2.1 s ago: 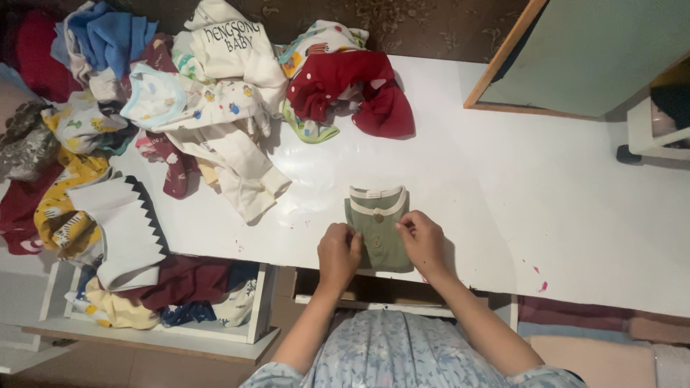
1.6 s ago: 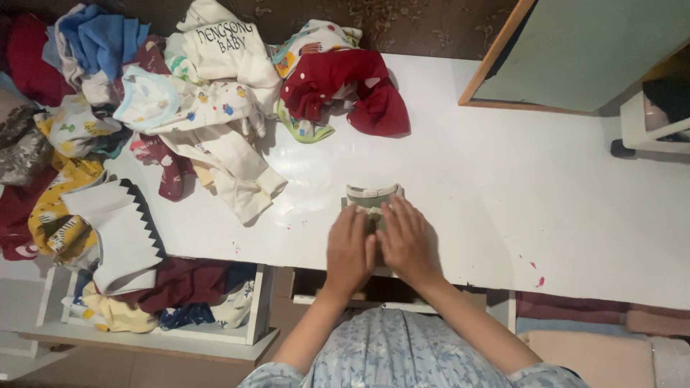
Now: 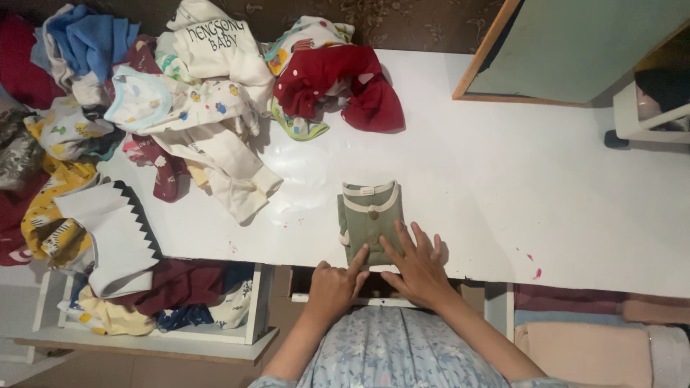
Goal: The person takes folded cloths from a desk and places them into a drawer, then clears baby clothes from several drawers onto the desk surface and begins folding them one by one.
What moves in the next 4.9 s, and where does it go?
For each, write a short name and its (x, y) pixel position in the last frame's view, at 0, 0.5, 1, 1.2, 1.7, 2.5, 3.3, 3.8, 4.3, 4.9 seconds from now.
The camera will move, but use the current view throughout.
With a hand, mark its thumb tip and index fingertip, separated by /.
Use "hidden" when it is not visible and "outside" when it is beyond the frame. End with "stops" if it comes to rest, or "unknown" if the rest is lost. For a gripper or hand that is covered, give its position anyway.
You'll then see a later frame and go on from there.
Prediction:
olive green baby garment with cream trim: (370, 223) (369, 220) (378, 204) (384, 192) (387, 168) (387, 161) (414, 125) stops
red baby romper with face design: (339, 79) (339, 79) (339, 79) (339, 79) (339, 79) (334, 76) (355, 156) (347, 169) (349, 173) (345, 186)
left hand: (367, 273)/(365, 244) (356, 243)/(353, 222) (362, 228)/(363, 208) (363, 218)/(367, 195) (368, 198)/(371, 173) (331, 130)/(329, 106) (350, 232)/(348, 228) (341, 224)/(342, 221) (343, 244)/(336, 204) (303, 235)/(317, 226)
right hand: (383, 274)/(381, 239) (363, 267)/(365, 222) (368, 246)/(374, 206) (372, 233)/(379, 194) (375, 210)/(383, 172) (379, 201)/(385, 164) (378, 184)/(385, 159) (359, 245)/(343, 207) (366, 262)/(340, 224) (400, 231)/(381, 218)

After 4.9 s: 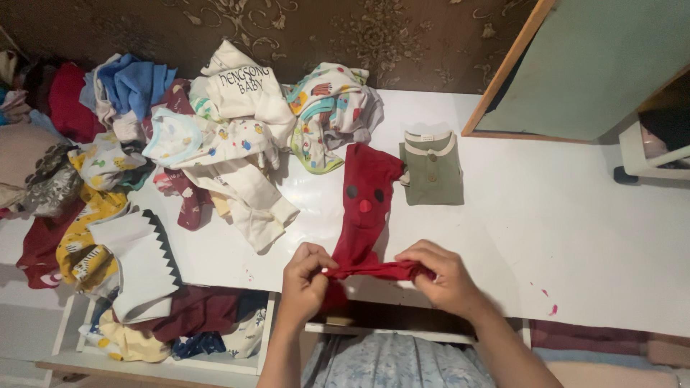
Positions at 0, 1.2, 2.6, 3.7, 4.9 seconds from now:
red baby romper with face design: (364, 228) (363, 210) (360, 245) (360, 249) (365, 247)
left hand: (321, 275)/(335, 266) (269, 225)/(272, 211) (372, 357)/(379, 326) (363, 243)/(342, 212) (369, 276)/(352, 241)
right hand: (418, 274)/(399, 260) (451, 188)/(438, 184) (474, 218)/(463, 219) (359, 230)/(356, 200) (384, 269)/(385, 232)

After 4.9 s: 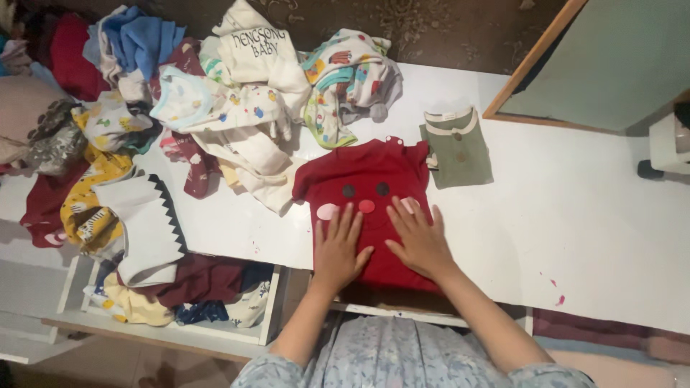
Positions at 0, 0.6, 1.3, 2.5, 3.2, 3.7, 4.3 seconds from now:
olive green baby garment with cream trim: (457, 150) (457, 150) (482, 149) (507, 165) stops
red baby romper with face design: (372, 221) (384, 226) (403, 221) stops
left hand: (372, 250)/(359, 215) (369, 264)/(352, 226) (397, 237)/(391, 198) (398, 232)/(392, 197) (376, 233)/(369, 205) (371, 228)/(364, 217) (384, 232)/(391, 208)
right hand: (388, 245)/(393, 209) (424, 257)/(434, 223) (462, 184)/(465, 159) (412, 226)/(423, 202) (428, 237)/(442, 214) (429, 239)/(443, 235) (401, 238)/(407, 215)

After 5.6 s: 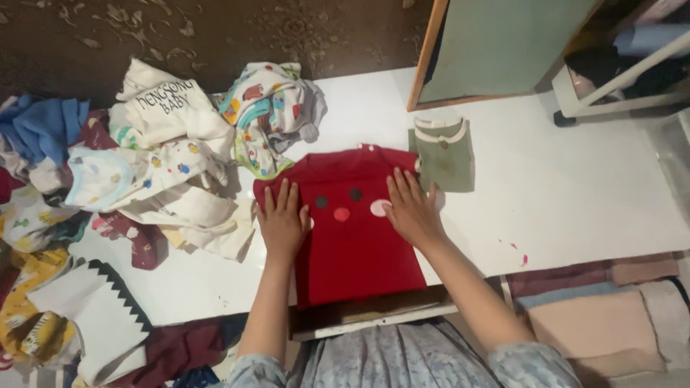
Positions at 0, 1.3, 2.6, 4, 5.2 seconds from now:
red baby romper with face design: (347, 228) (348, 223) (340, 224) (328, 255) (321, 219)
left hand: (306, 207)/(294, 185) (336, 236)/(314, 207) (301, 265)/(291, 252) (204, 316)/(206, 300) (253, 266)/(240, 256)
right hand: (386, 206)/(391, 178) (374, 226)/(382, 192) (405, 242)/(405, 234) (440, 211)/(435, 206) (404, 245)/(402, 219)

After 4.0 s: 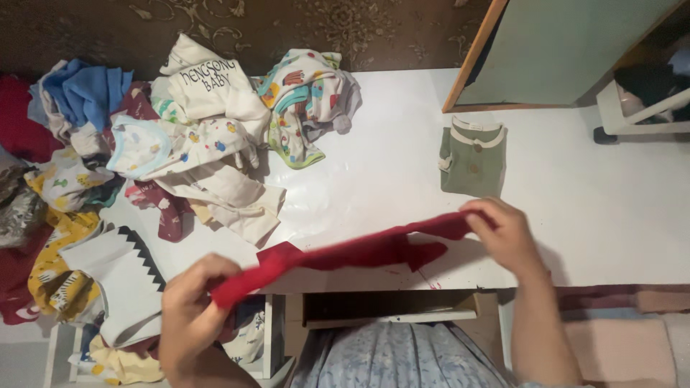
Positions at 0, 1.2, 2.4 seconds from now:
red baby romper with face design: (356, 251) (345, 214) (352, 211)
left hand: (232, 298)/(235, 283) (274, 254)/(262, 243) (263, 238)/(258, 244)
right hand: (470, 219)/(465, 214) (426, 249)/(426, 223) (437, 239)/(446, 217)

